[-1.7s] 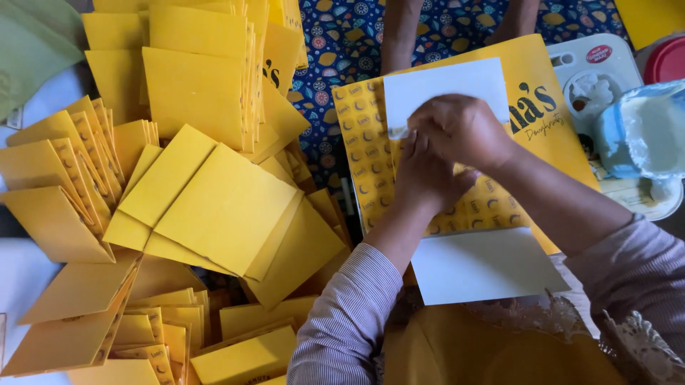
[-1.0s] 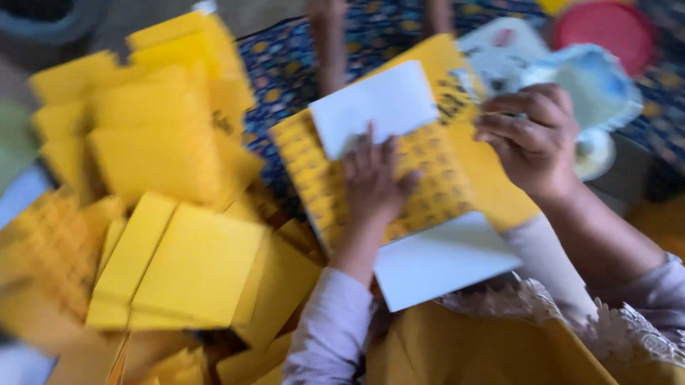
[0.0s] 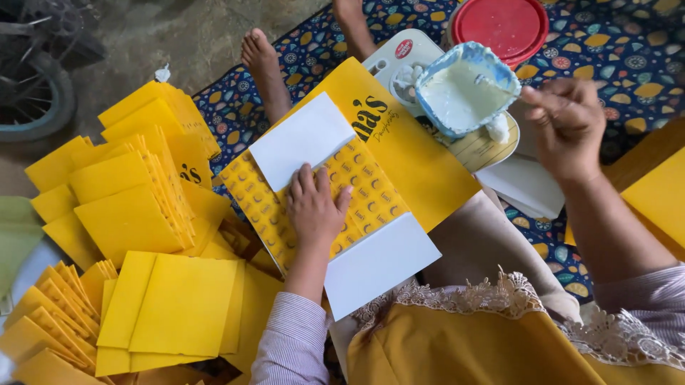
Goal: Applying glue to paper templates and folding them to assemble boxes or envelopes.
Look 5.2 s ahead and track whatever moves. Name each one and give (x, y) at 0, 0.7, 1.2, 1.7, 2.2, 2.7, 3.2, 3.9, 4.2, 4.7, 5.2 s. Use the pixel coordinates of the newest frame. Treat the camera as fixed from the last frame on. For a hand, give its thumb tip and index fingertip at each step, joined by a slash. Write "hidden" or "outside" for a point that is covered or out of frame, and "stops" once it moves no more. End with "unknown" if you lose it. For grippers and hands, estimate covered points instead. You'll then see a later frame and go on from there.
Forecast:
yellow paper box template with white flaps: (340, 203) (337, 195) (336, 194) (327, 192) (328, 202) (323, 198) (326, 200) (326, 194) (331, 196) (335, 197) (337, 196)
thin glue applicator stick: (499, 88) (467, 113) stops
left hand: (348, 184)/(321, 169) (345, 188)/(315, 162) (345, 189)/(319, 172) (350, 205)/(319, 187) (346, 227)/(334, 225) (315, 192)/(293, 159) (313, 186)/(289, 162) (312, 184)/(277, 164) (314, 185)/(282, 165) (308, 202)/(291, 171) (310, 182)/(273, 171)
right hand: (526, 109)/(527, 97) (481, 180)/(473, 161) (370, 179)/(354, 177) (245, 131)/(257, 109) (280, 179)/(289, 171) (308, 177)/(294, 141) (315, 173)/(309, 121) (311, 159)/(306, 111) (365, 105)/(351, 83) (302, 218)/(282, 155) (306, 190)/(311, 132)

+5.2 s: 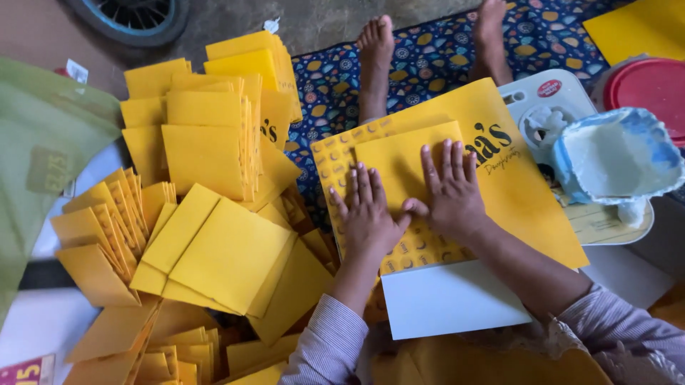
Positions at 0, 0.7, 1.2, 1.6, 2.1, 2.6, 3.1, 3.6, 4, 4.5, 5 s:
yellow paper box template with white flaps: (430, 222) (421, 220) (416, 225) (414, 187) (410, 186) (415, 184) (418, 184) (414, 177) (410, 177) stops
thin glue applicator stick: (627, 198) (627, 198) (627, 198) (627, 198) (627, 198) (620, 178) (614, 179) (498, 203) (489, 201) (504, 245) (494, 227)
left hand: (413, 199)/(373, 171) (393, 203)/(349, 175) (368, 209)/(328, 173) (383, 182)/(365, 147) (432, 209)/(412, 168) (436, 211)/(415, 167) (449, 228)/(415, 168) (449, 226)/(412, 163) (447, 224)/(412, 162) stops
right hand: (402, 204)/(427, 148) (451, 190)/(477, 144) (499, 203)/(511, 147) (550, 231)/(557, 199) (654, 220)/outside (667, 172)/(676, 165) (667, 170)/(681, 166) (528, 200)/(532, 192) (504, 200)/(506, 195) (523, 249)/(523, 245) (502, 209)/(506, 209)

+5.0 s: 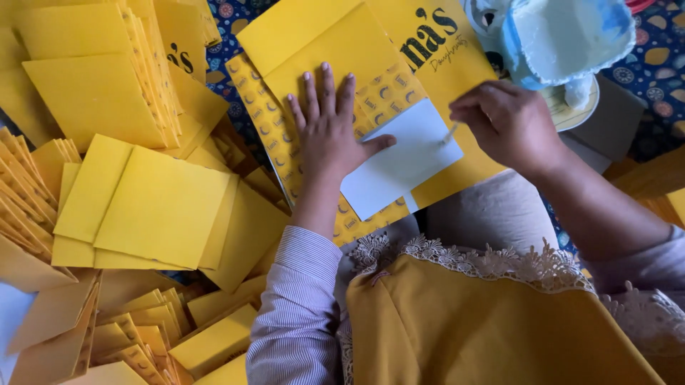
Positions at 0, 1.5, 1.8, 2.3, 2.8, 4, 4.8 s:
thin glue applicator stick: (452, 133) (554, 50) (561, 51) (567, 59) (496, 128) (416, 188) (389, 200)
left hand: (398, 139)/(348, 73) (402, 141)/(351, 77) (401, 142)/(352, 78) (401, 142)/(351, 78) (397, 136)/(349, 73) (376, 116)/(341, 68) (338, 110)/(331, 71)
right hand: (459, 107)/(463, 107) (606, 30)/(613, 24) (625, 20)/(633, 19) (658, 18)/(655, 18) (553, 102)/(559, 104) (439, 181)/(427, 185) (375, 206)/(378, 204)

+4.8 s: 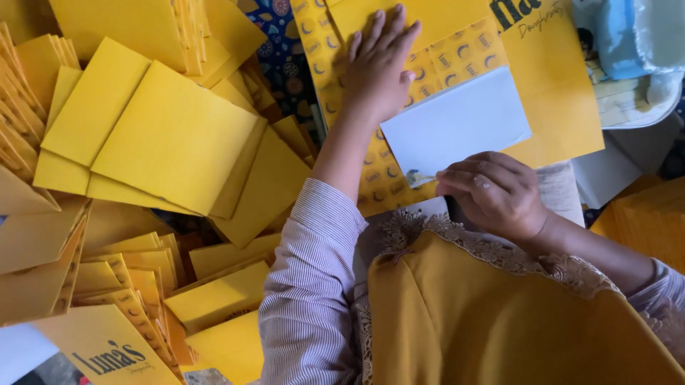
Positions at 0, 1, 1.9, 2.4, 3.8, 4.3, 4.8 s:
thin glue applicator stick: (427, 178) (397, 132) (470, 173) (587, 137) (607, 111) outside outside
left hand: (406, 66)/(413, 18) (411, 64)/(410, 20) (411, 64)/(411, 19) (415, 67)/(419, 21) (413, 70)/(416, 24) (414, 73)/(417, 29) (414, 77)/(416, 32)
right hand: (438, 176)/(447, 174) (410, 147)/(415, 147) (481, 162)/(485, 161) (585, 127)/(591, 127) (574, 120)/(577, 119) outside outside

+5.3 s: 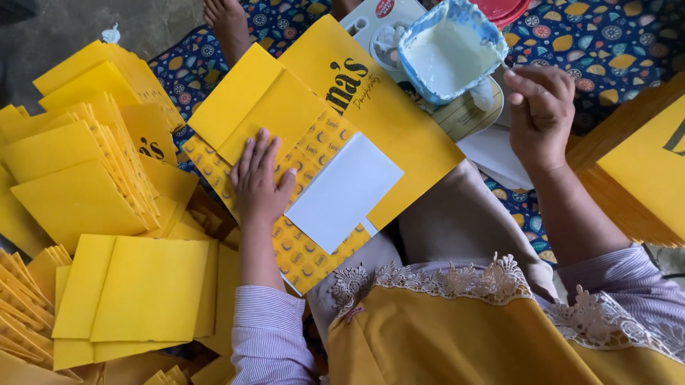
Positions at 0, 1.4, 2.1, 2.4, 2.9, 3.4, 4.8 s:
right hand: (506, 91)/(503, 80) (516, 91)/(520, 72) (515, 93)/(538, 39) (511, 96)/(539, 40) (508, 95)/(540, 39) (424, 164)/(417, 154) (351, 120)/(345, 100)

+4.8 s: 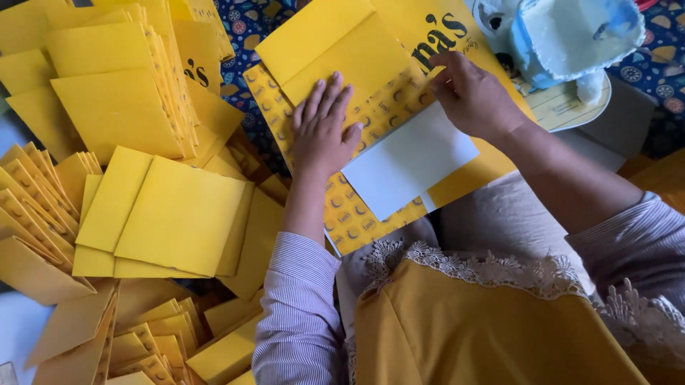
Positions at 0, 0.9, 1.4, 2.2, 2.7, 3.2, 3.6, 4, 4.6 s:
yellow paper box template with white flaps: (364, 98) (370, 97) (370, 93) (352, 73) (350, 70) (352, 65) (346, 69) (344, 73) (351, 74)
left hand: (356, 123)/(348, 86) (357, 121)/(348, 85) (360, 116)/(356, 85) (300, 69)/(333, 51) (354, 121)/(321, 44) (348, 123)/(319, 44) (345, 122)/(325, 53) (358, 100)/(328, 74) (348, 107)/(326, 74)
right hand: (440, 87)/(438, 63) (474, 81)/(465, 62) (459, 161)/(451, 154) (380, 153)/(363, 89) (352, 129)/(342, 58) (356, 123)/(337, 43) (372, 86)/(360, 18) (420, 24)/outside (335, 156)/(312, 77)

